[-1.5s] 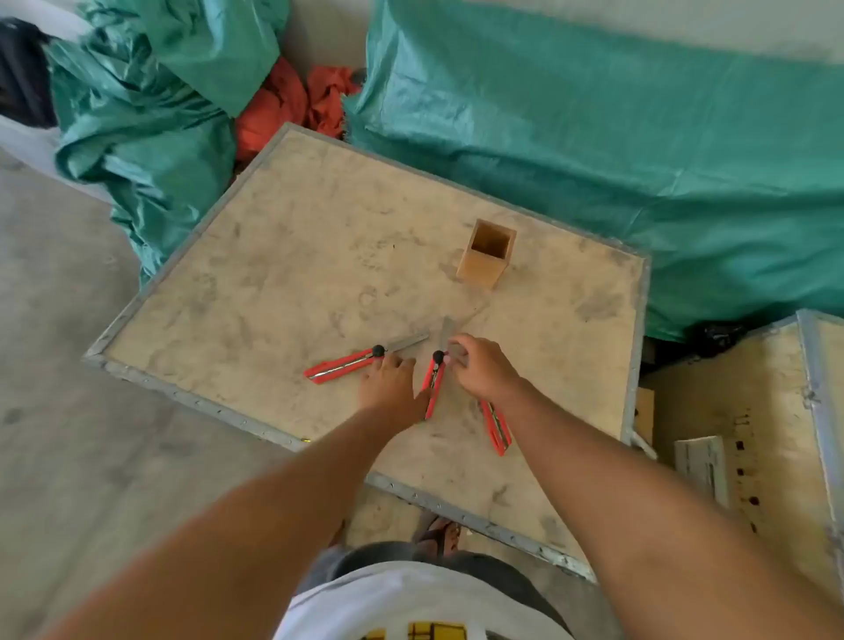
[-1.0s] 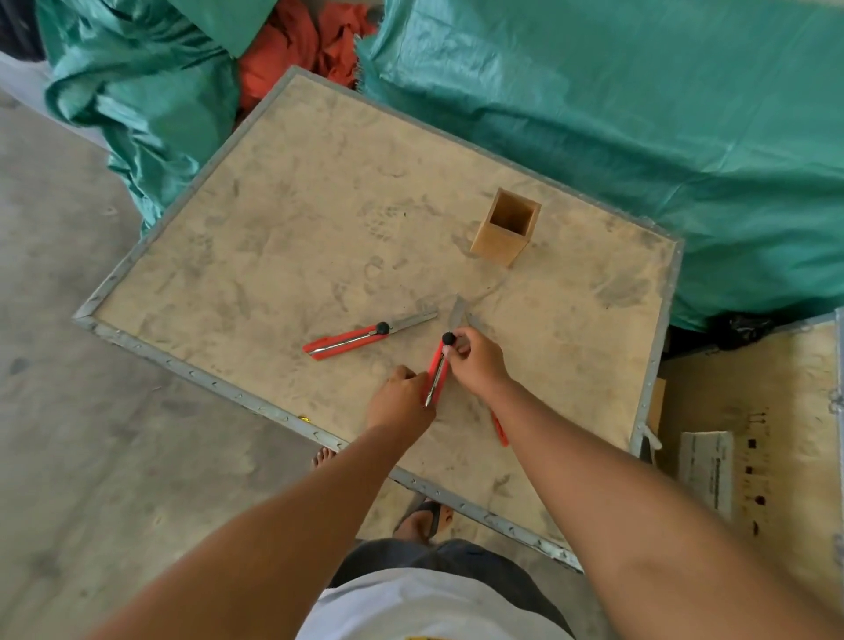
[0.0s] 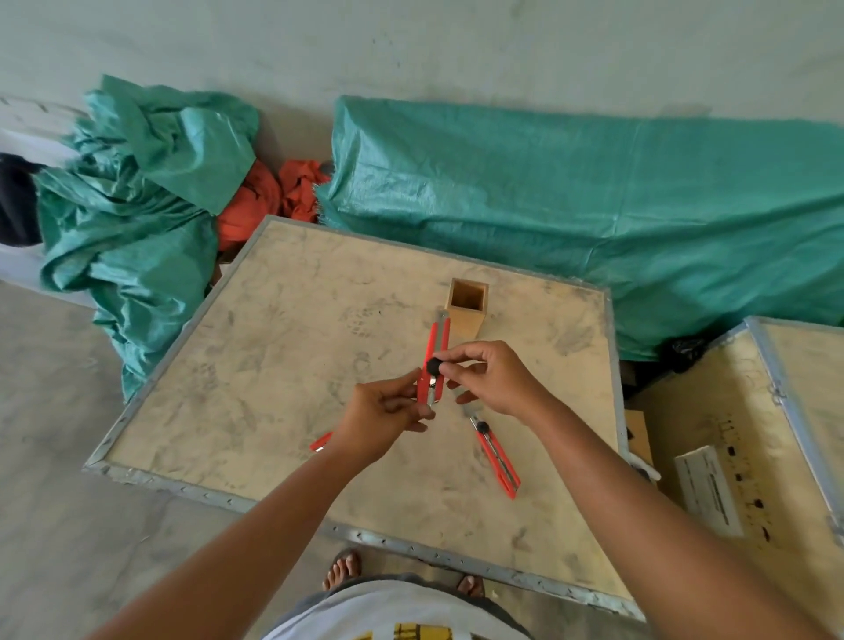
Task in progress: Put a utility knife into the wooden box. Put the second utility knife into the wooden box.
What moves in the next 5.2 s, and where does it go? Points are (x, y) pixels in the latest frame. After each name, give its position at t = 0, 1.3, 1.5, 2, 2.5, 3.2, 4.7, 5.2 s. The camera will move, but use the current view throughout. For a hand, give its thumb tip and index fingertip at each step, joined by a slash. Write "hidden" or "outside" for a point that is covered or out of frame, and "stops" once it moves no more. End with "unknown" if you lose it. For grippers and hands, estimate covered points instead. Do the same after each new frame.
red utility knife: (434, 359) (475, 337) (489, 332) (498, 269) (484, 285) stops
red utility knife: (322, 442) (322, 442) (322, 442) (322, 442) (322, 442) (322, 442) (455, 366) (474, 333)
left hand: (424, 414)/(424, 376) (461, 398)/(463, 357) (477, 387)/(482, 344) (470, 297)/(456, 271) (458, 315)/(450, 298) (387, 377)/(383, 364) (432, 408)/(437, 374) (461, 386)/(464, 351)
right hand: (443, 369)/(435, 357) (466, 361)/(476, 358) (499, 333)/(497, 317) (502, 276)/(499, 262) (489, 290)/(483, 279) (427, 371)/(422, 362) (471, 340)/(467, 330) (475, 361)/(468, 346)

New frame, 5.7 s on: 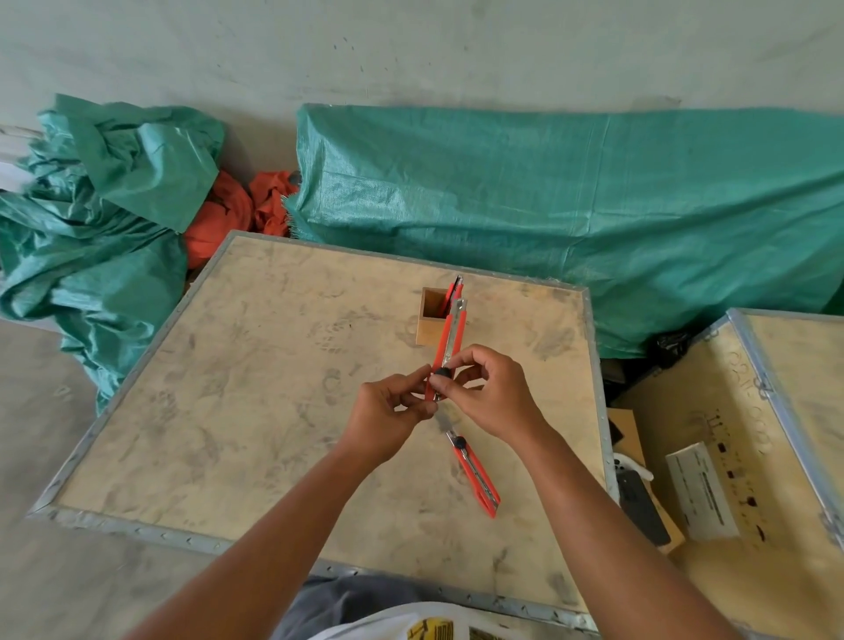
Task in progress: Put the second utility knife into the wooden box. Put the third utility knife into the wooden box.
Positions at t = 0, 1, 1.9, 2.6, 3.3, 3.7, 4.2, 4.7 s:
red utility knife: (447, 348) (453, 284) (436, 301) stops
red utility knife: (473, 471) (473, 471) (473, 471) (473, 470) (471, 438) (464, 382) (449, 349) (451, 355)
left hand: (433, 407)/(433, 367) (436, 325)/(420, 290) (427, 318)/(418, 299) (471, 477)/(464, 460) (462, 467)/(462, 438) (455, 414)/(454, 390) (433, 387)/(439, 368) (436, 397)/(441, 373)
right hand: (435, 378)/(445, 366) (455, 286)/(453, 274) (457, 302)/(449, 288) (473, 434)/(458, 421) (476, 418)/(470, 408) (476, 358)/(471, 349) (450, 373)/(443, 362) (446, 384)/(452, 375)

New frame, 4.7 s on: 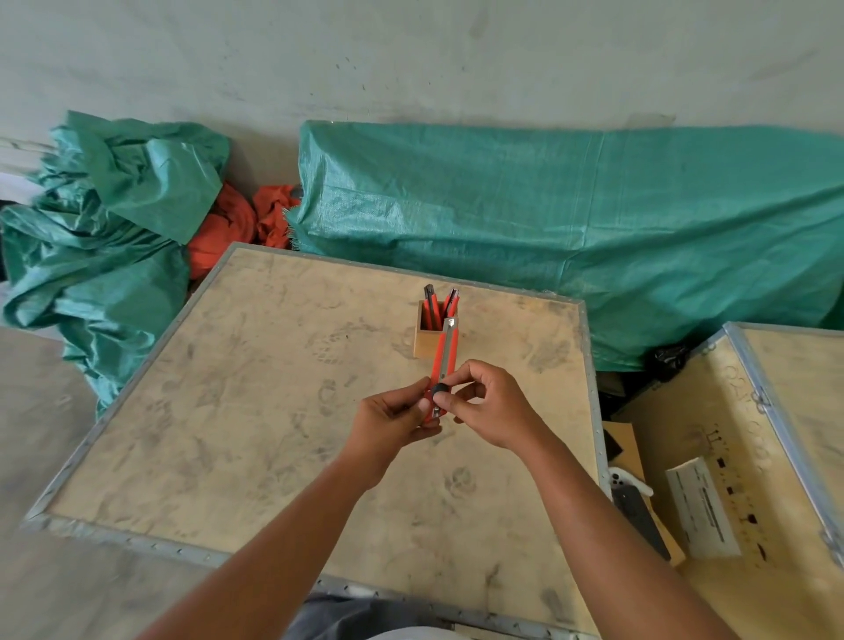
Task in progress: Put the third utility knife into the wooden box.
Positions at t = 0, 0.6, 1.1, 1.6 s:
red utility knife: (443, 367) (451, 362) (456, 341) (459, 274)
left hand: (427, 408)/(433, 385) (434, 403)/(439, 378) (436, 382)/(439, 360) (435, 317)/(432, 296)
right hand: (437, 395)/(444, 386) (447, 394)/(445, 379) (457, 354)/(454, 336) (460, 290)/(457, 277)

